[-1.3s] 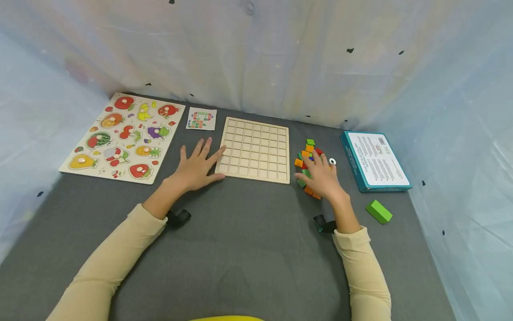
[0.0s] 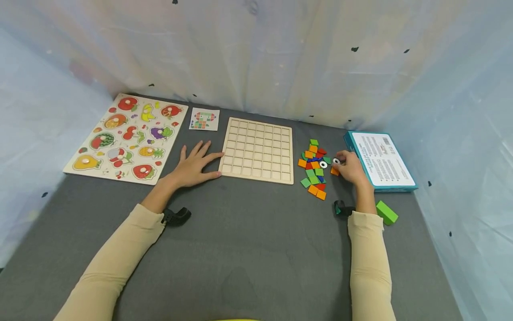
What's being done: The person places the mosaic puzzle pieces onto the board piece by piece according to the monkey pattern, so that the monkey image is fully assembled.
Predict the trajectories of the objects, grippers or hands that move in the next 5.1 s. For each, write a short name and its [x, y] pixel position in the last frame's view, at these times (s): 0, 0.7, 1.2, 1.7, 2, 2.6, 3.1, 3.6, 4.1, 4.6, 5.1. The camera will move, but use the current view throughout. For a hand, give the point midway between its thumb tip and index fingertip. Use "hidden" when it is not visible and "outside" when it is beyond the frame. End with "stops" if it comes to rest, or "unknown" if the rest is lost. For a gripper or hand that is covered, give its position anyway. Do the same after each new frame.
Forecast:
blue semicircle tile: [319, 156] [319, 156] [299, 142] [286, 144] stops
right hand: [331, 159] [317, 157] [294, 140] [282, 141] [285, 138] [276, 153] [289, 150] [319, 171] stops

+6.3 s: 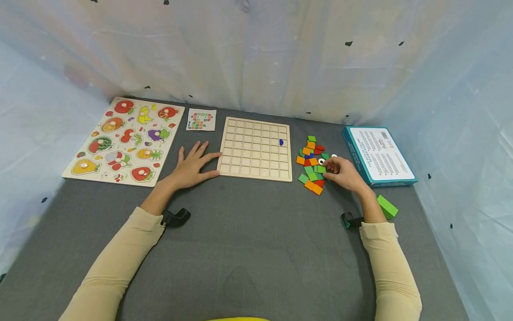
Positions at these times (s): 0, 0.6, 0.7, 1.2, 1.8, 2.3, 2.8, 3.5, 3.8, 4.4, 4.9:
orange square tile: [334, 169] [334, 169] [336, 168] [336, 164] [278, 139] [275, 141] stops
right hand: [320, 171] [324, 167] [328, 167] [330, 162] [273, 135] [271, 131] [268, 146] [325, 153] [328, 157] [328, 159] [323, 155]

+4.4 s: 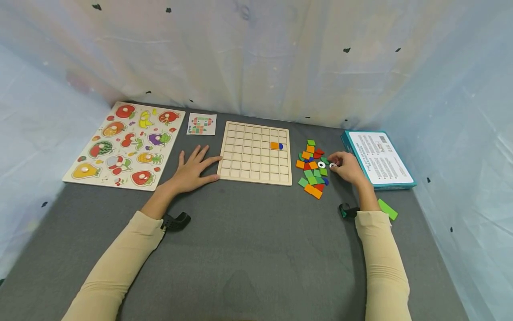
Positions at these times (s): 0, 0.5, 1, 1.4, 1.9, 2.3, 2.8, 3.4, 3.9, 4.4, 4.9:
red quarter-circle tile: [319, 152] [319, 152] [319, 152] [317, 151] [315, 136] [292, 134] [275, 135] [274, 139] stops
right hand: [327, 163] [323, 159] [317, 150] [315, 151] [310, 133] [286, 129] [273, 134] [277, 134] [306, 158] [318, 184] [320, 191]

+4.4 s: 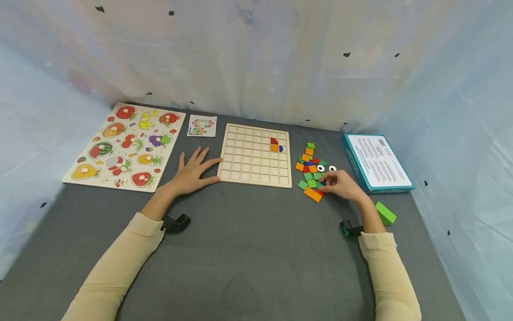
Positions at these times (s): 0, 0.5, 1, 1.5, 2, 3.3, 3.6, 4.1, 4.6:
red quarter-circle tile: [320, 192] [322, 191] [299, 166] [277, 155] stops
right hand: [317, 186] [320, 194] [294, 164] [275, 150] [277, 152] [267, 163] [282, 162] [313, 179] [317, 185]

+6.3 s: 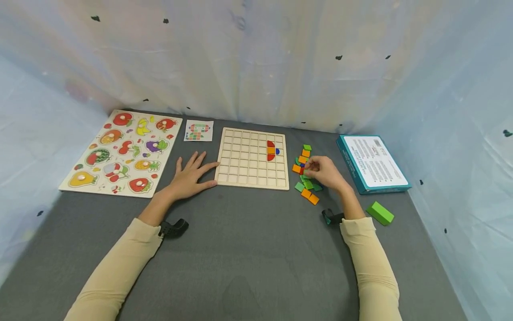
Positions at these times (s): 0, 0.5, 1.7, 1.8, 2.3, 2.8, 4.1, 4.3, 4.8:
green square tile: [305, 176] [265, 156] stops
round eye tile: [318, 169] [318, 169] [318, 169] [318, 169] [318, 170] [298, 155] [263, 150] stops
right hand: [302, 172] [261, 153] [257, 166] [264, 163] [315, 169] [293, 153] [257, 147] [258, 146] [259, 157]

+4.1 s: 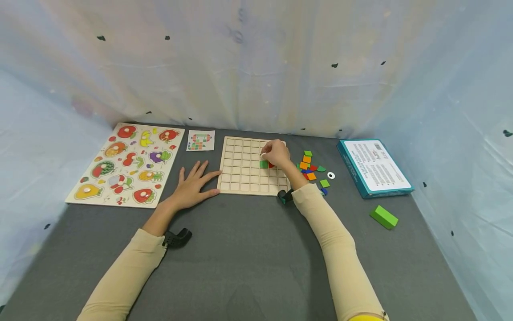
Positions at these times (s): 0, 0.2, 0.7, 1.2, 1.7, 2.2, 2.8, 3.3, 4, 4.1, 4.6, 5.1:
lime green square tile: [308, 153] [308, 153] [308, 153] [308, 153] [308, 153] [308, 152] [286, 143] [264, 147] stops
right hand: [258, 155] [259, 154] [261, 165] [261, 162] [309, 152] [303, 151] [280, 145] [258, 145] [261, 146] [265, 143] [308, 156] [304, 155]

